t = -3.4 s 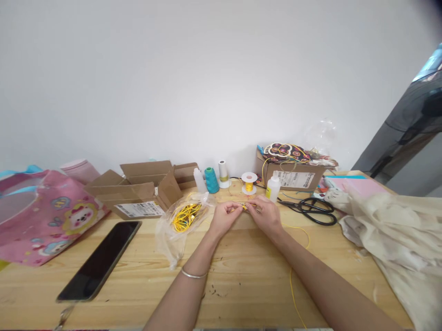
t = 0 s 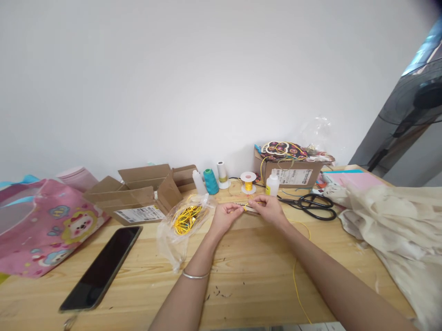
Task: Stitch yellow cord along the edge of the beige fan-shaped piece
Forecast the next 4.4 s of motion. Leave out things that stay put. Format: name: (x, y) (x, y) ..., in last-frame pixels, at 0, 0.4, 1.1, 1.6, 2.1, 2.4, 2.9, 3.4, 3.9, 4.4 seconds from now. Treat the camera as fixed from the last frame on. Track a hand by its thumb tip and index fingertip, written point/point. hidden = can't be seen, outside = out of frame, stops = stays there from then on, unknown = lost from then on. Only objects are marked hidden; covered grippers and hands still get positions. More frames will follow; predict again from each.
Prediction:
beige fan-shaped piece: (250, 211) (251, 211) (248, 210) (248, 209) (249, 211) (250, 209) (253, 198) stops
right hand: (249, 201)/(249, 205) (250, 201)/(250, 205) (251, 204)/(242, 205) (246, 210)/(241, 206) stops

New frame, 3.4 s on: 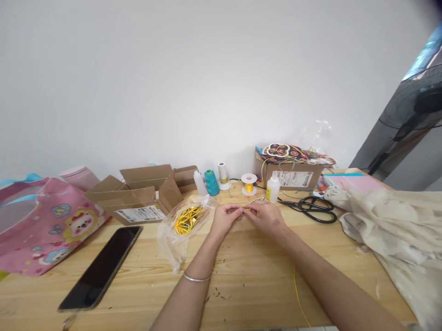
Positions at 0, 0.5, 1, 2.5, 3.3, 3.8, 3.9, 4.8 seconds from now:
beige fan-shaped piece: (255, 201) (255, 202) (254, 203) (246, 211) (244, 209) (246, 212) (247, 211) (246, 216)
long yellow cord: (295, 274) (294, 274) (294, 274) (265, 248) (284, 262) (284, 259) (284, 260) (287, 265)
left hand: (246, 209)/(243, 207) (245, 210)/(243, 208) (245, 210)/(241, 205) (245, 212)/(238, 207) (246, 213)/(242, 205) (237, 205)/(241, 204) stops
right hand: (246, 209)/(244, 209) (247, 209)/(243, 209) (246, 209)/(243, 209) (252, 215)/(257, 220) (243, 216)/(242, 213) (249, 206)/(246, 204) (251, 204)/(247, 202) (245, 209)/(243, 205)

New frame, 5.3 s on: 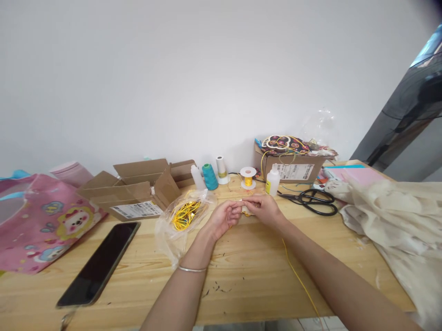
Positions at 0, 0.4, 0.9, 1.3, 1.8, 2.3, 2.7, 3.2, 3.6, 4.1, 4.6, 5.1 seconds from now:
left hand: (238, 203)/(242, 206) (238, 204)/(244, 205) (239, 204)/(242, 207) (239, 204)/(246, 204) (242, 201)/(251, 201) (241, 202)/(251, 197) (241, 207)/(243, 197) (244, 215)/(246, 217) (243, 211)/(246, 213) (243, 204)/(243, 202) stops
right hand: (245, 203)/(241, 202) (246, 203)/(241, 201) (245, 203)/(242, 201) (246, 202)/(242, 200) (245, 198)/(251, 209) (246, 200)/(249, 208) (248, 200)/(248, 204) (255, 210)/(254, 214) (252, 206)/(252, 210) (247, 198)/(246, 200) (250, 194)/(249, 196) (247, 199)/(243, 200)

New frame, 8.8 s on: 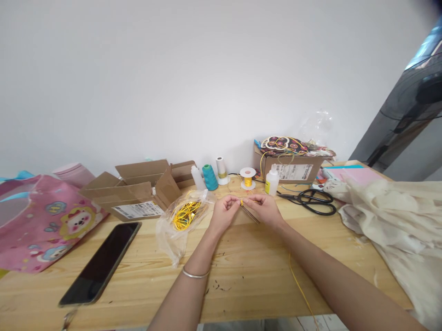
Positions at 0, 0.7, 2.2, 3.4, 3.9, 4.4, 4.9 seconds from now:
long yellow cord: (289, 263) (292, 264) (293, 267) (296, 272) (295, 270) stops

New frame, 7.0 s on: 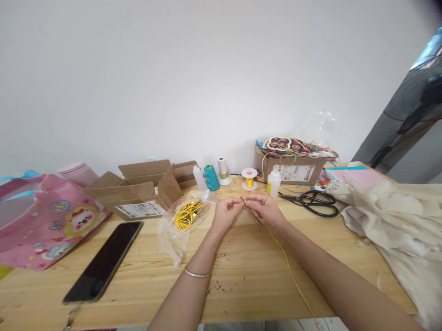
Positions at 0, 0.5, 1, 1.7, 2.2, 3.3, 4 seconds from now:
beige fan-shaped piece: (254, 214) (252, 206) stops
long yellow cord: (287, 259) (287, 262) (287, 263) (292, 268) stops

